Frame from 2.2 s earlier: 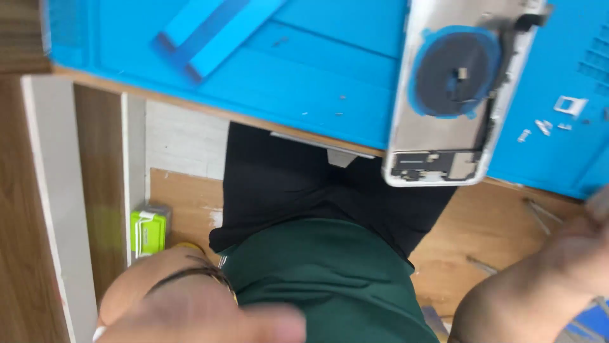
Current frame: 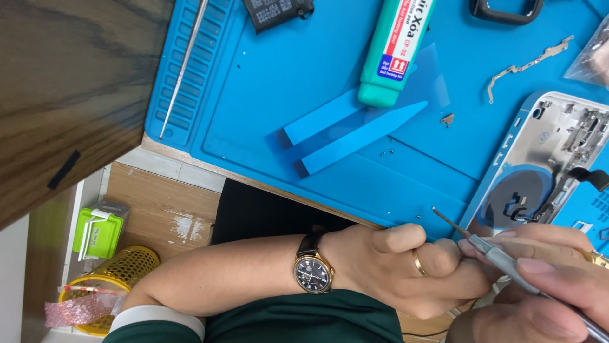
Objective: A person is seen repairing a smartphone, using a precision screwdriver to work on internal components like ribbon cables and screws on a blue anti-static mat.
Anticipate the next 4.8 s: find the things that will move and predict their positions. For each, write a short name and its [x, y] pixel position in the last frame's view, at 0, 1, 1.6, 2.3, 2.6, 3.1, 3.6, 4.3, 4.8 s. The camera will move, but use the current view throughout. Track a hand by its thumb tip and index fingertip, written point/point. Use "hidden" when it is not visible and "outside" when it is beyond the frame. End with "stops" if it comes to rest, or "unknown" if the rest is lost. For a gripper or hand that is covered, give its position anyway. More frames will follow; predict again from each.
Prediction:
white smartphone rear housing: [533, 179] [529, 180] [528, 181] [528, 183] [525, 184] [522, 183] [525, 182] [494, 185] [509, 178]
silver precision screwdriver: [509, 265] outside outside [599, 317] [572, 325] [564, 320] [595, 329] outside outside
left hand: [480, 286]/[463, 270] [503, 266]/[521, 249] [505, 267]/[521, 249] [502, 272]/[522, 251] [508, 264]/[520, 253] [505, 259]/[517, 253] [500, 261]/[528, 260] [459, 269]/[485, 244] [482, 257]/[497, 274]
right hand: [538, 310]/[527, 268] outside outside outside/[579, 308] [512, 337]/[577, 326] [515, 335]/outside [524, 323]/outside outside unknown

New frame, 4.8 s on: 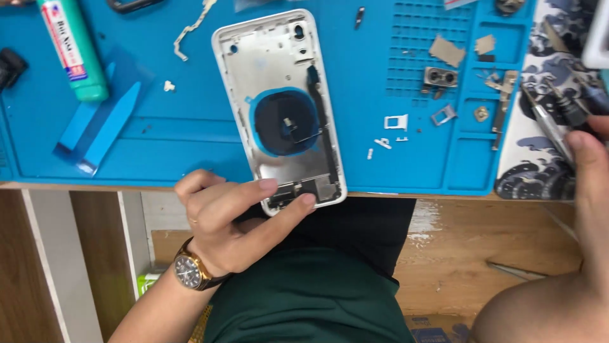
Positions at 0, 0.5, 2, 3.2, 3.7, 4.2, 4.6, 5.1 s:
white smartphone rear housing: [281, 112] [287, 109] [282, 109] [282, 109] [282, 109] [289, 104] [286, 102] [292, 104]
silver precision screwdriver: [554, 152] [543, 145] stops
black precision screwdriver: [573, 112] [504, 240] [494, 223] [487, 223] [465, 214] [452, 220] [447, 215] [456, 226]
left hand: [312, 192]/[305, 200] [312, 192]/[314, 195] [210, 141]/[207, 166] [324, 138]/[325, 132] [201, 159]/[228, 122] [296, 195]/[312, 140] [284, 192]/[307, 130] [288, 169]/[306, 135]

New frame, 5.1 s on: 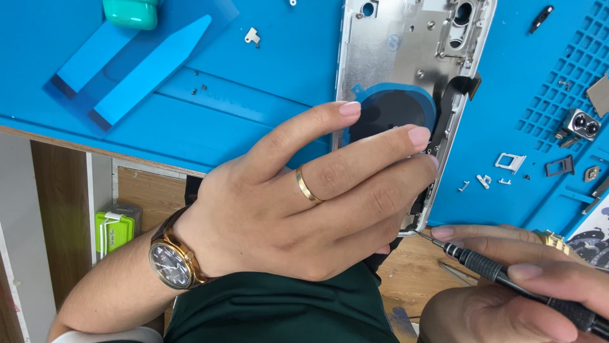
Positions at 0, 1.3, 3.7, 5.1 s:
white smartphone rear housing: [403, 107] [390, 112] [373, 117] [370, 119]
black precision screwdriver: [519, 283] [538, 295] hidden hidden
left hand: [413, 214]/[435, 166] [363, 221]/[378, 187] [342, 237]/[356, 227] [338, 249]/[359, 234]
right hand: [553, 312]/[516, 274] [512, 328]/[561, 290] unknown

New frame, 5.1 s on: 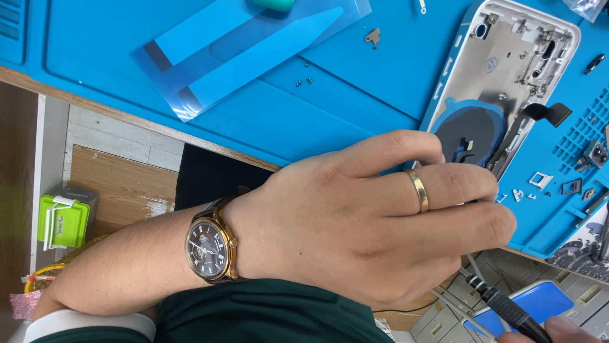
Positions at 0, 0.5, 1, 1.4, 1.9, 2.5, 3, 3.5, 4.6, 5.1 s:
white smartphone rear housing: [481, 120] [477, 114] [476, 115] [479, 116] [485, 118] [477, 126] [484, 128] [458, 121] [451, 120] [464, 127]
black precision screwdriver: hidden [515, 308] [517, 299] [510, 296] [518, 303] [487, 299] [500, 294] [555, 270] outside outside
left hand: [475, 235]/[494, 222] [477, 235]/[483, 219] [450, 223]/[486, 201] [453, 233]/[489, 206] [464, 241]/[482, 204] [467, 237]/[467, 210] [487, 295]/[473, 217] [479, 306]/[477, 218] [522, 225]/[511, 220] [578, 159]/[582, 154]

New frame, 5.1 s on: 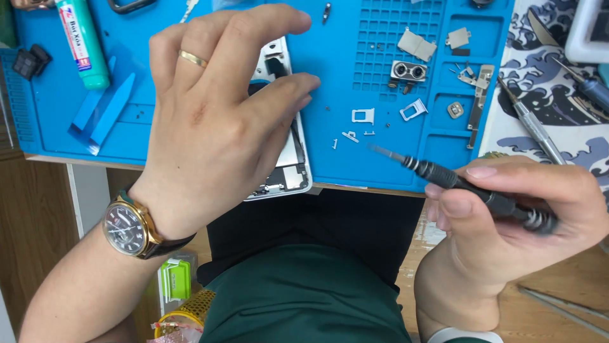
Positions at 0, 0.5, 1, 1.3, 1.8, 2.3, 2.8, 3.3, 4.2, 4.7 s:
white smartphone rear housing: [259, 105] [259, 105] [259, 105] [259, 105] [259, 105] [257, 89] [241, 82] [247, 84] [266, 95] [265, 95]
black precision screwdriver: [471, 191] [449, 156] [416, 146] [391, 150] [389, 199] [367, 255] hidden hidden [419, 260] [423, 266]
left hand: [312, 88]/[305, 83] [333, 193]/[306, 96] [329, 200]/[289, 110] [255, 199]/[238, 111] [263, 171]/[259, 132] [254, 146]/[280, 124] [224, 128]/[264, 119] [231, 131]/[265, 121] [263, 179]/[280, 141] [260, 169]/[277, 138]
right hand: [453, 191]/[480, 175] [417, 144]/[432, 131] [384, 133]/[402, 122] [361, 144]/[380, 126] [379, 216]/[407, 182] [394, 249]/[369, 233] unknown

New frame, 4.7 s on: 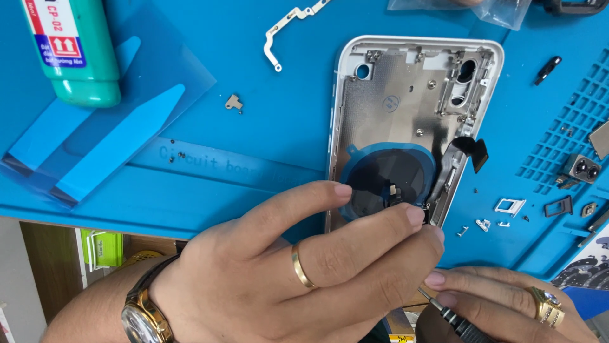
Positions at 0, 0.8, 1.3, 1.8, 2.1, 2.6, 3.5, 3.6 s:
white smartphone rear housing: [403, 168] [404, 166] [406, 167] [403, 156] [408, 167] [406, 171] [408, 181] [406, 183]
black precision screwdriver: [466, 330] [467, 328] [469, 328] [487, 312] [507, 317] [515, 325] [483, 320] [459, 311]
left hand: [417, 314]/[431, 256] [412, 309]/[433, 255] [409, 292]/[433, 250] [403, 278]/[401, 251] [410, 280]/[379, 266] [406, 290]/[385, 268] [416, 300]/[391, 279] [431, 304]/[415, 286]
right hand: outside/[430, 287] outside/[428, 284] [461, 338]/[430, 282] outside/[475, 323] outside/[493, 330] outside/[498, 313] [459, 331]/[503, 325] [430, 304]/[482, 305]

